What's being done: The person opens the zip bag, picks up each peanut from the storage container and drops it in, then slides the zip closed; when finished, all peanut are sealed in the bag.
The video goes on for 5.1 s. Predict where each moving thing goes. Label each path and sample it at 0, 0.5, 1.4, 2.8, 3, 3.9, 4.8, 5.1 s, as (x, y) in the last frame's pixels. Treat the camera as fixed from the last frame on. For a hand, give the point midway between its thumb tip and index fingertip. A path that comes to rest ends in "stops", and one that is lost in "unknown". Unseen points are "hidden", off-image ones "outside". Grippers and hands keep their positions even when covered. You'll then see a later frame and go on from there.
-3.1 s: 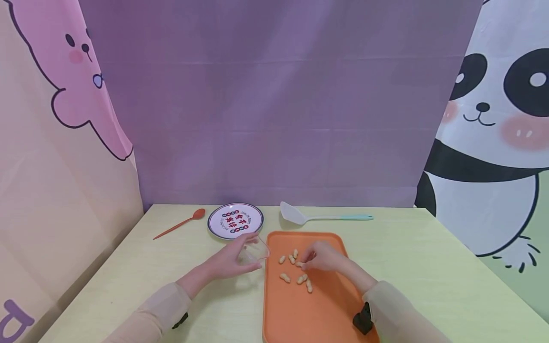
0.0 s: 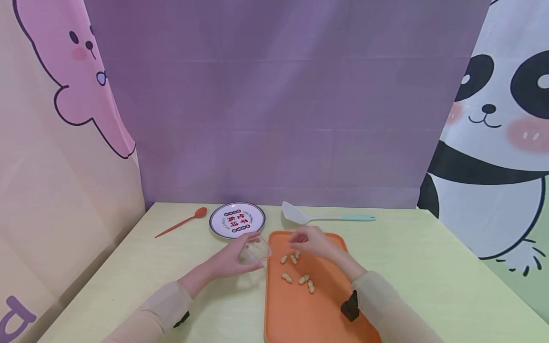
peanut in shell: (297, 254) (297, 254) (299, 257) (291, 242) (281, 240) (267, 248) hidden hidden
right hand: (300, 241) (305, 249) (311, 253) (301, 241) (293, 239) (279, 246) (295, 241) (298, 244)

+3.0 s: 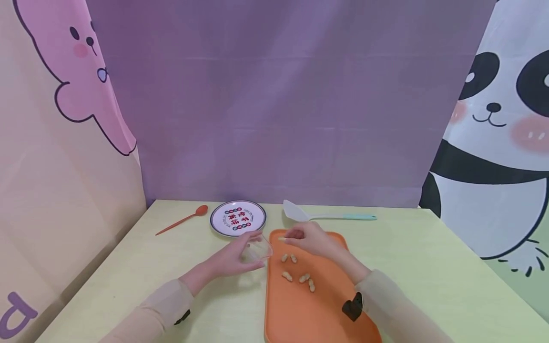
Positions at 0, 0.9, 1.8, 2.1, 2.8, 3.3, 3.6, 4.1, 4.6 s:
peanut in shell: (282, 239) (268, 246) hidden hidden hidden hidden hidden hidden hidden
right hand: (294, 238) (280, 244) (296, 240) (299, 243) (301, 255) (303, 255) (303, 257) (306, 258) (307, 250)

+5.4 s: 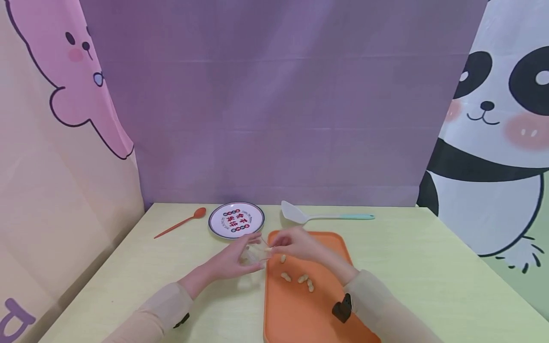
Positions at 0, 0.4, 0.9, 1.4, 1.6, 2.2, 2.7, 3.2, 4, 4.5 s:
right hand: (281, 247) (279, 248) (281, 245) (287, 242) (290, 245) (291, 255) (291, 256) (292, 256) (292, 258) (295, 255)

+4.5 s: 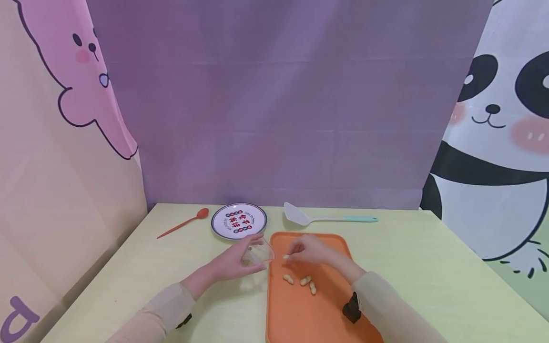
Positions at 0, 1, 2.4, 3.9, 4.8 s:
peanut in shell: (287, 257) (269, 252) hidden hidden hidden
right hand: (297, 256) (282, 251) (293, 255) (300, 269) (301, 269)

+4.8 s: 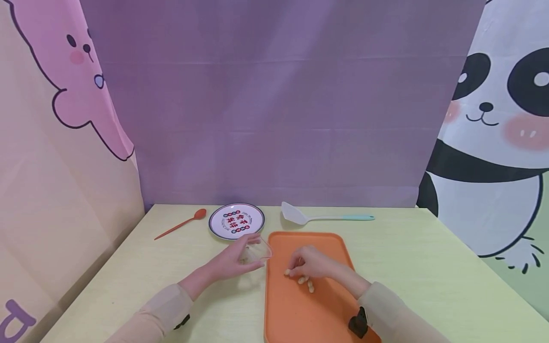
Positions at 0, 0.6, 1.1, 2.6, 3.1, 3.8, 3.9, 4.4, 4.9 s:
peanut in shell: (287, 272) (279, 253) (265, 249) hidden hidden hidden hidden hidden hidden
peanut in shell: (303, 280) (303, 280) (303, 280) (303, 280) (303, 280) (301, 279) (301, 277) (301, 270) (302, 269)
right hand: (299, 269) (289, 253) (277, 248) (294, 252) (304, 262) (308, 275) (308, 273) (310, 265) (312, 266)

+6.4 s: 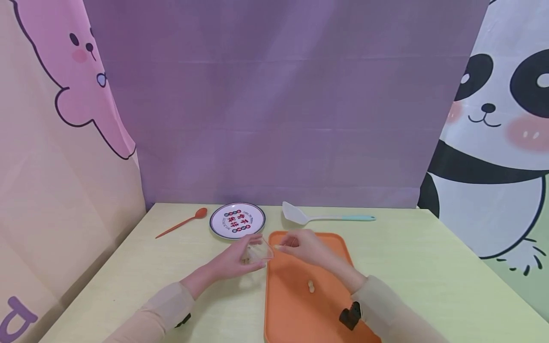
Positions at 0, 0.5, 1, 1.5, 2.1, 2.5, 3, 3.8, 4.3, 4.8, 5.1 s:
peanut in shell: (278, 247) (266, 251) hidden hidden hidden hidden hidden hidden hidden hidden hidden
peanut in shell: (311, 286) (311, 286) (311, 286) (311, 286) (311, 286) (311, 286) (305, 283) (304, 283) (303, 280) (297, 262) (285, 253)
right hand: (289, 247) (278, 249) (278, 249) (287, 250) (307, 262) (317, 276) (316, 278) (316, 280) (315, 278) (307, 261) (296, 253)

